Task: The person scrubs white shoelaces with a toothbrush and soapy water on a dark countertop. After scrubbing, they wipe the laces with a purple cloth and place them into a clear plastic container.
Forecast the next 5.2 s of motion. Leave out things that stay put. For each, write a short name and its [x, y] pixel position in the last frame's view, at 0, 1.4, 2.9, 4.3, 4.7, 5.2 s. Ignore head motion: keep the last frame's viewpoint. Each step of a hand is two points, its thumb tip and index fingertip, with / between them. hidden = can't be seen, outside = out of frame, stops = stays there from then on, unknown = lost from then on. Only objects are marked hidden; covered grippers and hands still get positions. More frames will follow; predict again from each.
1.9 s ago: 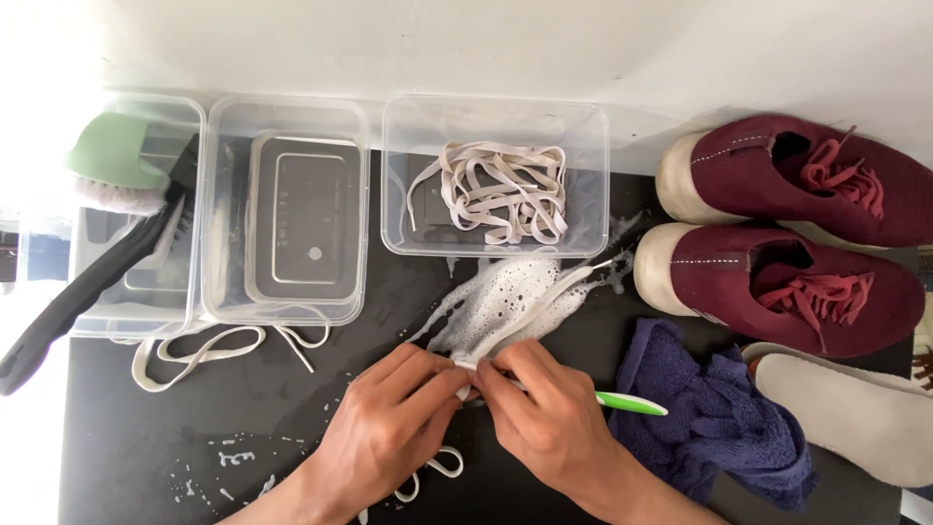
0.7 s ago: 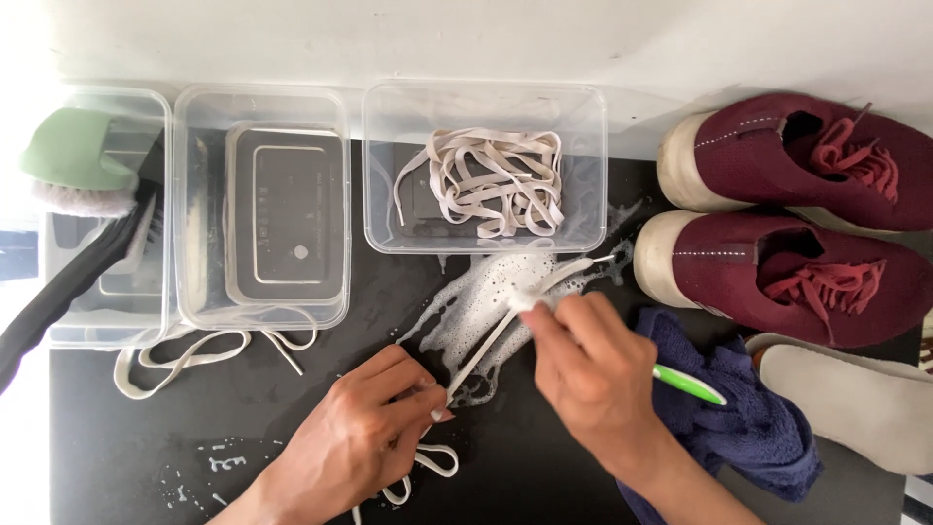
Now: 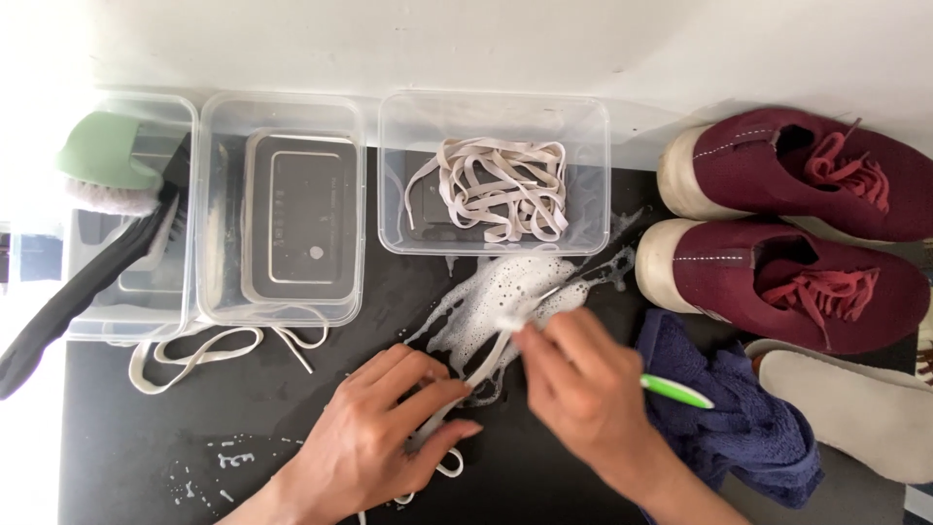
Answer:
green and white toothbrush: [615, 369] [576, 389] [607, 370] [695, 403] [650, 377] [607, 363]
purple cloth: [726, 413] [726, 413] [726, 413] [565, 383] [565, 370] [530, 373]
white shoelace: [437, 416] [435, 441] [434, 432] [396, 464] [379, 464] [367, 467]
left hand: [477, 424]/[466, 390] [462, 397]/[441, 410] [446, 393]/[446, 405] [398, 378]/[428, 353] [384, 376]/[416, 353] [383, 365]/[415, 344]
right hand: [516, 332]/[527, 330] [474, 374]/[491, 389] [494, 332]/[510, 346] [575, 330]/[614, 300] [588, 344]/[559, 291] [553, 325]/[503, 299]

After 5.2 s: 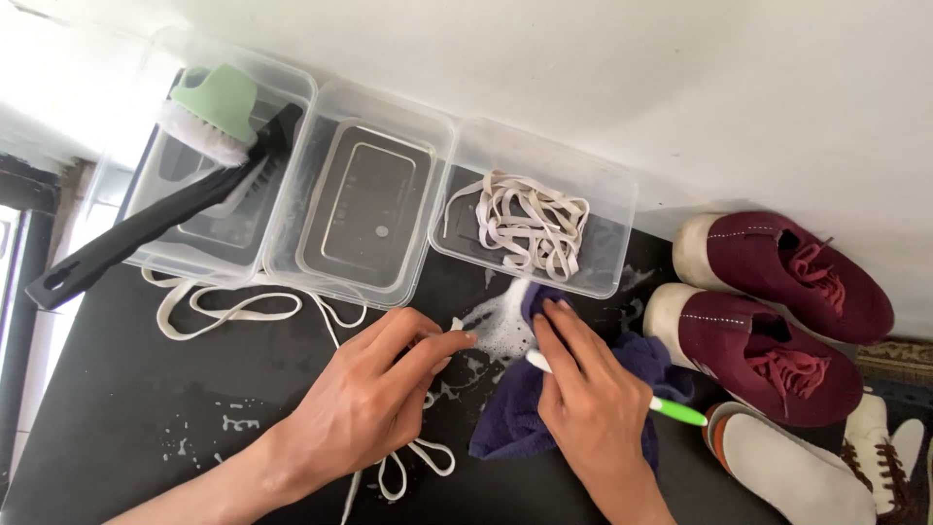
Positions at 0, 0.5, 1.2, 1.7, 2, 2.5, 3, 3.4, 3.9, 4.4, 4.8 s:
green and white toothbrush: [620, 392] [617, 375] [603, 384] [556, 369] [557, 417] [549, 350] [551, 420] [575, 450] [560, 497] [600, 431] [626, 412]
purple cloth: [561, 386] [544, 366] [519, 345] [540, 351] [549, 383] [540, 346] [547, 399] [567, 412] [566, 441] [611, 469] [611, 469]
white shoelace: [405, 445] [409, 451] [410, 431] [408, 428] [404, 440] [404, 450] [398, 447] [398, 460] [381, 468] [394, 483] [397, 475]
left hand: [432, 354]/[468, 340] [425, 358]/[460, 342] [410, 351]/[442, 341] [407, 349]/[436, 339] [395, 336]/[427, 323] [403, 344]/[432, 331] [350, 312]/[383, 306] [423, 350]/[457, 347] [433, 365]/[467, 361] [472, 414]/[497, 385] [461, 384]/[477, 367]
right hand: [574, 351]/[535, 319] [590, 337]/[552, 318] [554, 360]/[529, 350] [465, 352]/[462, 318] [477, 409]/[458, 392] [504, 338]/[445, 308] [481, 429]/[436, 419] [481, 414]/[485, 367] [514, 455]/[473, 411] [495, 420]/[510, 371] [538, 372]/[544, 370]

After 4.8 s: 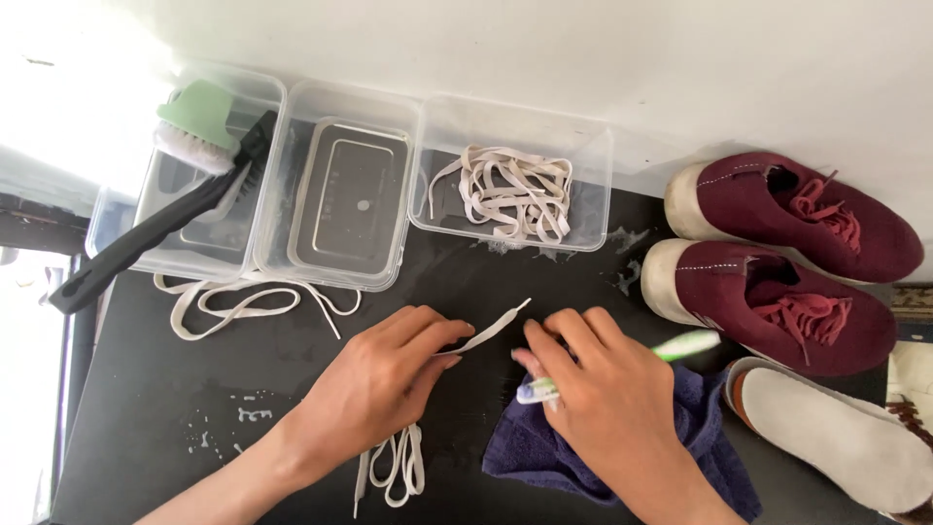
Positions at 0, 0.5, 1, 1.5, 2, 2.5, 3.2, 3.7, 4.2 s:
green and white toothbrush: [621, 366] [624, 355] [617, 357] [580, 345] [591, 329] [615, 321] [612, 327] [605, 331] [596, 328]
white shoelace: [397, 445] [409, 450] [408, 441] [408, 424] [446, 378] [450, 391] [436, 415] [426, 423] [436, 411]
left hand: [453, 354]/[467, 336] [472, 382]/[482, 391] [491, 368]/[509, 335] [493, 386]/[510, 300] [497, 362]/[461, 338] [480, 342]/[477, 355] [479, 350]/[475, 359] [477, 344]/[472, 352] [481, 340]/[478, 348]
right hand: [529, 336]/[535, 334] [573, 368]/[548, 338] [522, 359]/[528, 312] [498, 348]/[507, 346] [507, 320]/[524, 333] [543, 296]/[544, 310] [536, 300]/[547, 306] [517, 321]/[524, 330] [509, 318]/[528, 333]

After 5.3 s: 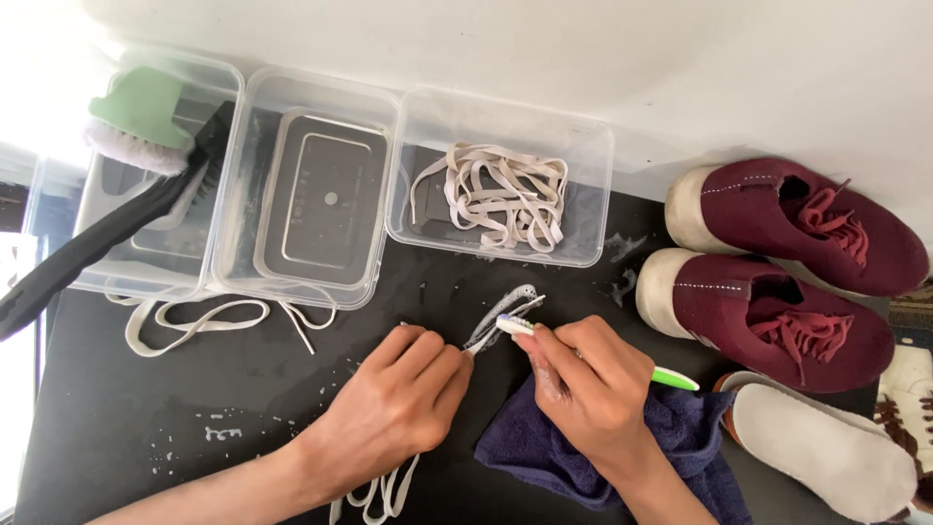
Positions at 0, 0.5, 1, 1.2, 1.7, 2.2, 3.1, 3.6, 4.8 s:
green and white toothbrush: [601, 359] [584, 359] [611, 350] [596, 354] [607, 351] [664, 441] [568, 368] [549, 381] [661, 478]
purple cloth: [620, 445] [620, 445] [620, 445] [620, 445] [620, 445] [598, 416] [549, 345] [540, 352] [596, 381]
white shoelace: [391, 470] [392, 469] [403, 467] [402, 468] [394, 474] [358, 484] [307, 490] outside [370, 443]
left hand: [466, 358]/[457, 359] [450, 358]/[468, 358] [426, 354]/[471, 357] [432, 354]/[472, 357] [429, 355]/[473, 356] [399, 342]/[453, 345] [404, 334]/[421, 308] [368, 333]/[396, 309] [328, 423]/[368, 425]
right hand: [524, 332]/[535, 332] [488, 343]/[523, 368] [506, 333]/[532, 345] [497, 341]/[514, 349] [501, 335]/[530, 349] [504, 446]/[570, 370] [454, 352]/[459, 301] [451, 351]/[444, 318] [579, 407]/[621, 348]

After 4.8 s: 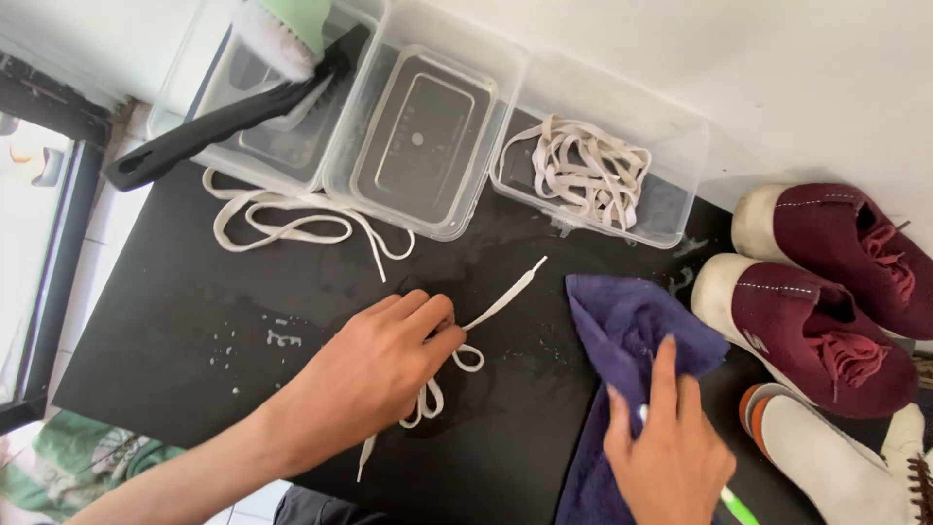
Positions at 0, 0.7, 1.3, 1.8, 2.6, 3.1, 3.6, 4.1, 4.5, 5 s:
green and white toothbrush: [692, 464] [621, 408] [564, 399] [452, 357] [590, 412] [712, 461] [694, 434] [803, 496] hidden hidden
purple cloth: [630, 372] [523, 366] [475, 397] [413, 403] [631, 423] [568, 380] [565, 376] [621, 376] [641, 408] [626, 401]
white shoelace: [437, 372] [364, 401] [267, 373] [406, 345] [568, 366] [568, 366] [568, 366] [568, 366] [528, 339] [509, 341]
left hand: [391, 350]/[432, 358] [375, 371]/[391, 378] [275, 341]/[320, 339] [341, 283]/[408, 278] [628, 476]/[638, 336] [596, 295]/[567, 345] [599, 355]/[601, 319] [626, 375]/[619, 341] [523, 401]/[534, 282] [446, 336]/[504, 329]
right hand: [617, 389]/[671, 338] [491, 412]/[510, 338] [419, 425]/[405, 386] [326, 393]/[313, 385] [714, 444]/[655, 355] [625, 350]/[620, 322] [615, 394]/[632, 313] [615, 425]/[672, 381] [613, 485]/[684, 386] [593, 449]/[663, 361]

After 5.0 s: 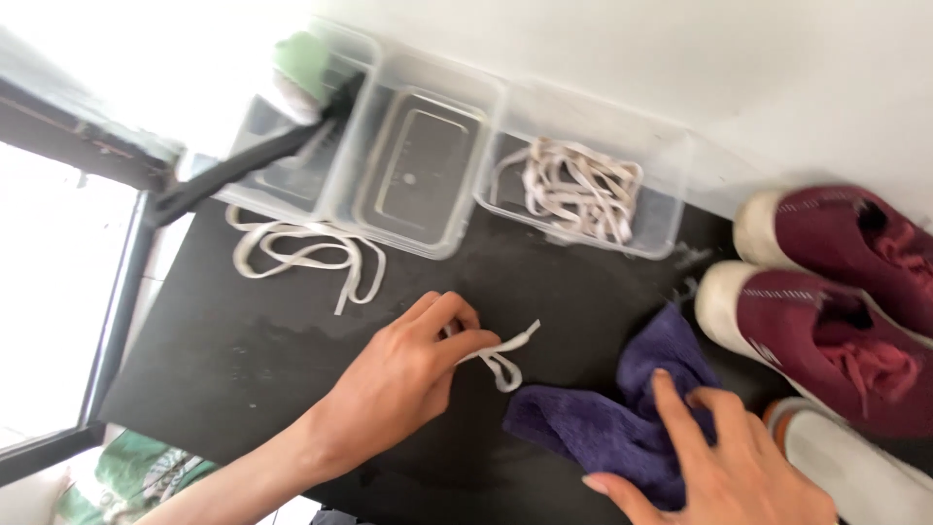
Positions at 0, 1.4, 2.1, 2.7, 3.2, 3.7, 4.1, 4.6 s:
green and white toothbrush: hidden [669, 445] [745, 514] [760, 466] [692, 395] [600, 368] [607, 366] [621, 364]
purple cloth: [627, 416] [575, 410] [604, 455] [659, 467] stops
white shoelace: [488, 350] [298, 265] [330, 270] [405, 295] [407, 298] [402, 290] [393, 295] [403, 289]
left hand: [438, 350]/[492, 341] [361, 314]/[382, 296] [403, 355]/[434, 353] [523, 424]/[540, 407] [525, 402]/[566, 409] [501, 328]/[528, 309] [494, 290]/[517, 312] [526, 331]/[500, 320]
right hand: [595, 466]/[663, 374] [561, 420]/[556, 392] [609, 427]/[607, 431] [772, 487]/[846, 431] [698, 413]/[687, 346] [598, 369]/[580, 339] [620, 373]/[568, 336] [625, 361]/[581, 332]

